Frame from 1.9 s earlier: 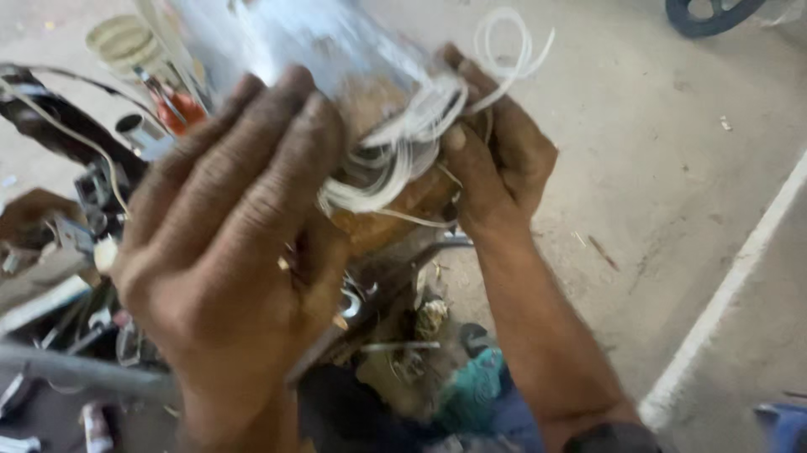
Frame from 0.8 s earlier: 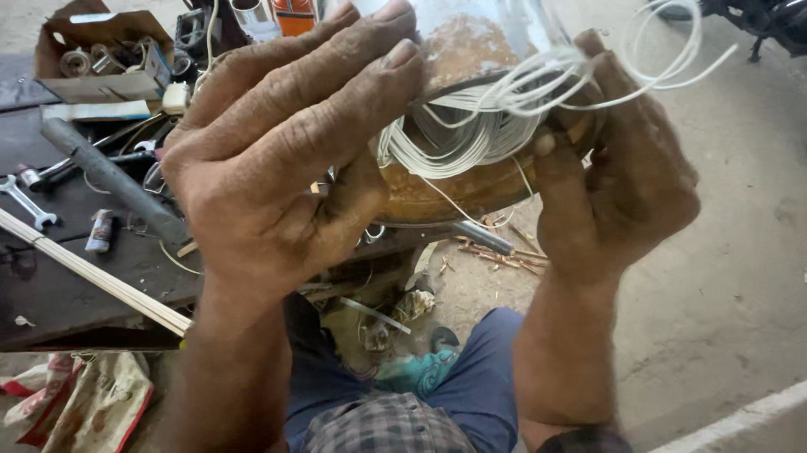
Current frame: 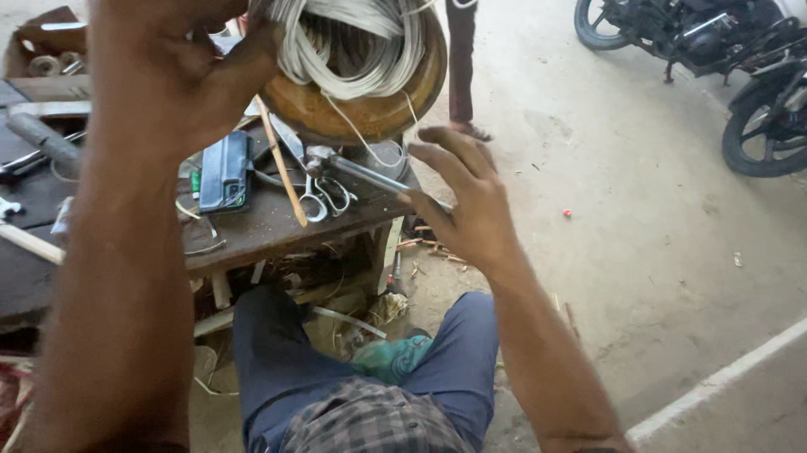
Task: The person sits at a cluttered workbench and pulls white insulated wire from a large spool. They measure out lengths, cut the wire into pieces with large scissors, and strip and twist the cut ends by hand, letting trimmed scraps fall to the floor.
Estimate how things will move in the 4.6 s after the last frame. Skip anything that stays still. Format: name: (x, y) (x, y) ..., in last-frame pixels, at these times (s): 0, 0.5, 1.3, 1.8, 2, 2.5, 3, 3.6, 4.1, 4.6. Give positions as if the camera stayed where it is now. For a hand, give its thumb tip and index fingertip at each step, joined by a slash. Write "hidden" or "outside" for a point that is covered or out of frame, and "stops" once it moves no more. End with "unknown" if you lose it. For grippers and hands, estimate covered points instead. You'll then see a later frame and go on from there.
motor stator housing with white windings: (347, 44) (359, 108) stops
white insulated wire lead: (363, 141) (338, 145) (351, 224) (369, 249) (400, 293) (346, 221) (349, 262) (345, 286) (330, 309) (330, 309)
white insulated wire lead: hidden hidden hidden hidden hidden hidden hidden (428, 104) (442, 126) (405, 212)
left hand: (257, 34)/(251, 27) (324, 153)/(338, 163) (340, 163)/(359, 152) (370, 270)/(386, 240) (404, 352)/(416, 320) (315, 223)/(344, 238) (354, 193)/(371, 174) (334, 441)/(355, 419) (313, 272)/(312, 248) (423, 130)/(408, 147)
right hand: (410, 196)/(419, 157) (384, 262)/(402, 212) outside (359, 186)/(381, 129) (333, 137)/(343, 111) (371, 277)/(358, 238) (433, 444)/(419, 418) (402, 124)/(420, 114) (419, 138)/(462, 129) (407, 254)/(424, 219)

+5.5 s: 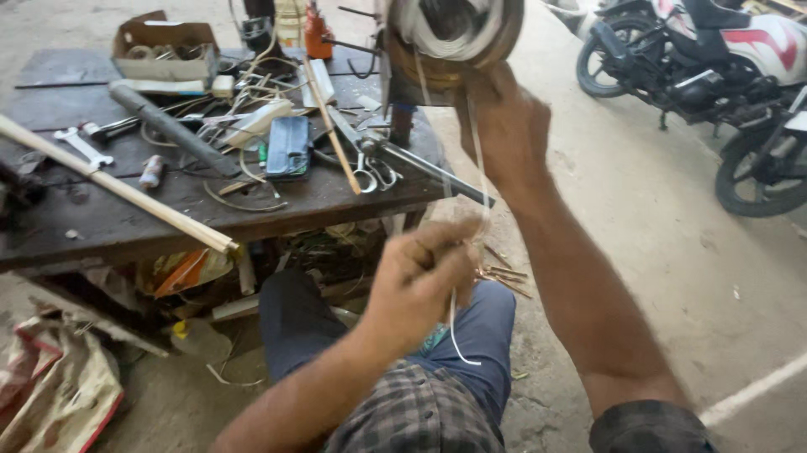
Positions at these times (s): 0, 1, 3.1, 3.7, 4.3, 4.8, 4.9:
white insulated wire lead: (483, 189) (487, 211) (467, 101) (454, 190) (432, 188) (453, 160) (455, 180)
left hand: (475, 254)/(487, 227) (479, 95)/(484, 106) (470, 44)/(458, 44) (439, 104)/(432, 112) (467, 337)/(489, 319) (440, 152)/(454, 163) (449, 106)/(463, 119)
right hand: (461, 95)/(465, 77) (513, 320)/(510, 318) (458, 149)/(469, 132) (522, 246)/(527, 252) (444, 78)/(449, 66) (466, 196)/(466, 183) (472, 251)/(472, 236)

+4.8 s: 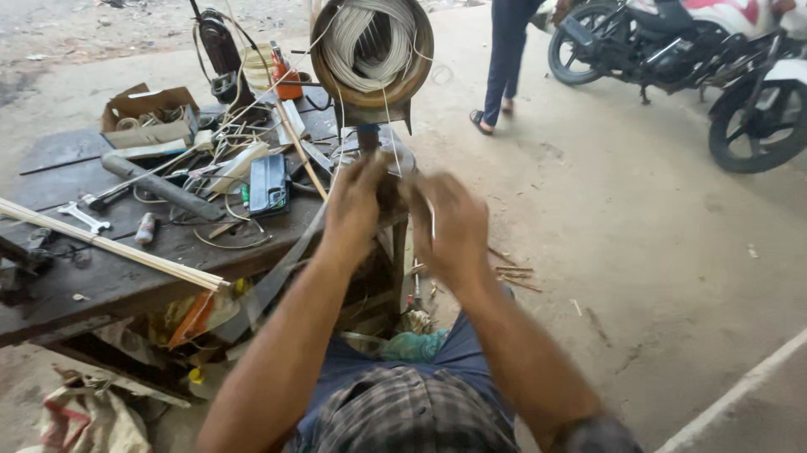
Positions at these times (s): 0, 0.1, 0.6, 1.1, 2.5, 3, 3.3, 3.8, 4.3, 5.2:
white insulated wire lead: (398, 164) (403, 181) (383, 182) (421, 171) stops
white insulated wire lead: (440, 73) (440, 73) (440, 73) (440, 70) (432, 131) (462, 133) (447, 167) (478, 168) (485, 188) (461, 178)
left hand: (387, 159)/(403, 167) (388, 118)/(405, 127) (386, 229)/(403, 235) (359, 239)/(363, 236) (432, 176)/(436, 158) (411, 254)/(431, 249) (409, 158)/(420, 173) (376, 157)/(389, 183) (302, 99)/(338, 140) (260, 147)/(287, 145)
right hand: (410, 192)/(408, 181) (423, 238)/(420, 225) (464, 147)/(472, 135) (440, 78)/(438, 81) (426, 90)/(426, 50) (420, 74)/(425, 73) (469, 216)/(466, 202) (597, 179)/(578, 198) (416, 59)/(424, 78) (451, 214)/(455, 213)

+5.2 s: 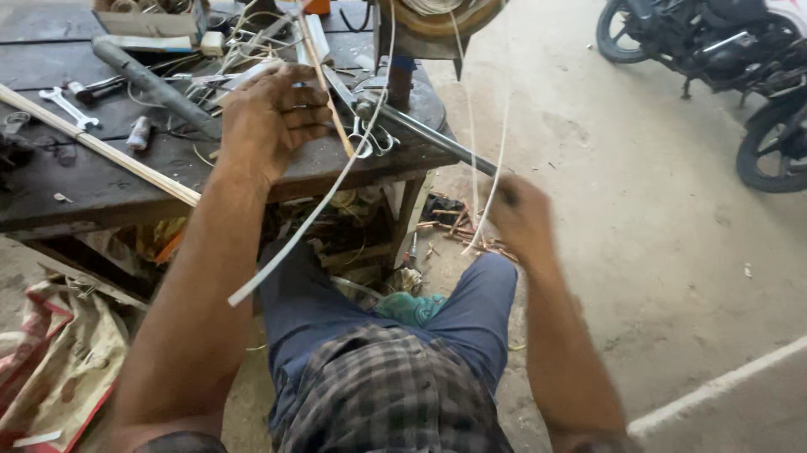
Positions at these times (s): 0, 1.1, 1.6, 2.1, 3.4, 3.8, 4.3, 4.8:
large metal scissors: (357, 120) (357, 120) (359, 126) (360, 129) (295, 208) (295, 194) (372, 269) (442, 269)
steel handle bar: (435, 138) (476, 137) stops
white insulated wire lead: (338, 182) (490, 175) (356, 217) (334, 47) (366, 62) (375, 64) (370, 127) (370, 127)
white insulated wire lead: (472, 132) (488, 201) (362, 199) hidden (437, 139) stops
white insulated wire lead: (502, 145) (499, 168) (371, 182) (311, 58) hidden hidden (394, 87) (394, 87)
white insulated wire lead: hidden (467, 168) (350, 211) (335, 32) (340, 15) (342, 22) (341, 71) (341, 71)
left hand: (281, 64)/(312, 68) (507, 83)/(484, 71) (432, 120)/(423, 103) (282, 91)/(271, 84) (237, 162)/(202, 130) (287, 166)/(251, 133) (125, 169)/(124, 152) (257, 69)/(252, 47)
right hand: (481, 184)/(485, 182) (524, 108)/(532, 102) (360, 147)/(356, 150) (353, 163)/(360, 159) (358, 295)/(307, 278) (313, 275)/(309, 263) (369, 311)/(383, 303) (422, 293)/(425, 288)

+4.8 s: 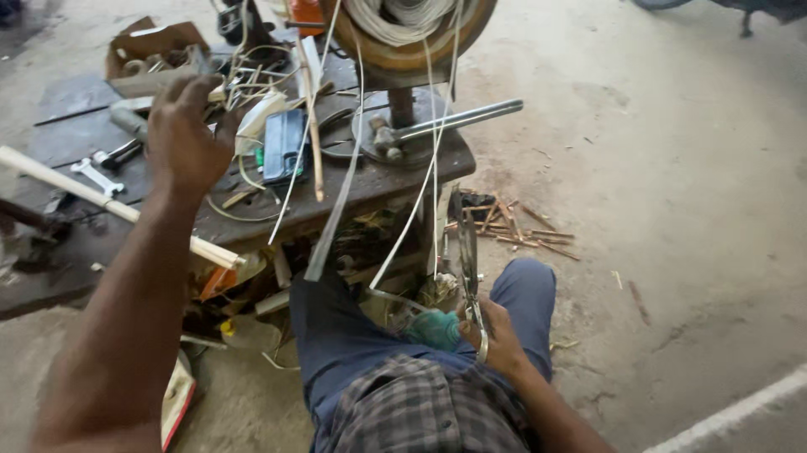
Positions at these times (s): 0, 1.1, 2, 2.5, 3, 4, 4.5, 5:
large metal scissors: (470, 289) (577, 253) (583, 240) (576, 239) (566, 248) (560, 252) (563, 157) (537, 191)
white insulated wire lead: (431, 164) (564, 216) (605, 158) (587, 129) (572, 141) (559, 164) (548, 87) (528, 70)
left hand: (247, 113)/(238, 90) (530, 173)/(561, 156) (570, 166)/(581, 141) (588, 195)/(553, 149) (574, 203)/(535, 163) (520, 180)/(523, 158) (496, 93)/(503, 93) (528, 149)/(474, 107)
right hand: (451, 317)/(455, 309) (524, 292)/(562, 263) (530, 287)/(566, 277) (529, 280)/(561, 278) (523, 287)/(552, 283) (520, 290)/(550, 274) (520, 193)/(569, 182) (502, 238)/(533, 228)

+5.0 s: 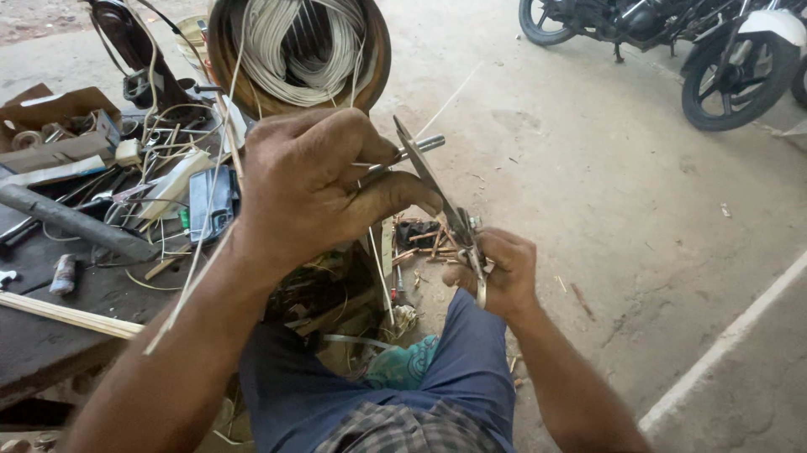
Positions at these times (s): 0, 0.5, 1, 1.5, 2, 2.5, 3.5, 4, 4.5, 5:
large metal scissors: (459, 229) (462, 257) (459, 269) (481, 259) (503, 285) (490, 288) (598, 242) (499, 295) (489, 290) (514, 286)
white insulated wire lead: (429, 122) (445, 165) (448, 172) (468, 178) (479, 203) (462, 191) (390, 156) (461, 196) (454, 186) (441, 175)
left hand: (435, 198)/(378, 164) (444, 214)/(403, 193) (448, 216)/(403, 204) (479, 227)/(422, 218) (449, 226)/(441, 207) (464, 249)/(418, 214) (449, 218)/(421, 198) (431, 224)/(422, 210) (467, 254)/(416, 224) (416, 221)/(403, 220)
right hand: (439, 274)/(467, 260) (437, 296)/(465, 288) (432, 307)/(462, 301) (448, 295)/(469, 299) (474, 335)/(506, 312) (469, 340)/(496, 325) (553, 286)/(537, 278) (475, 354)/(508, 325) (472, 341)/(503, 331) (491, 319)/(497, 318)

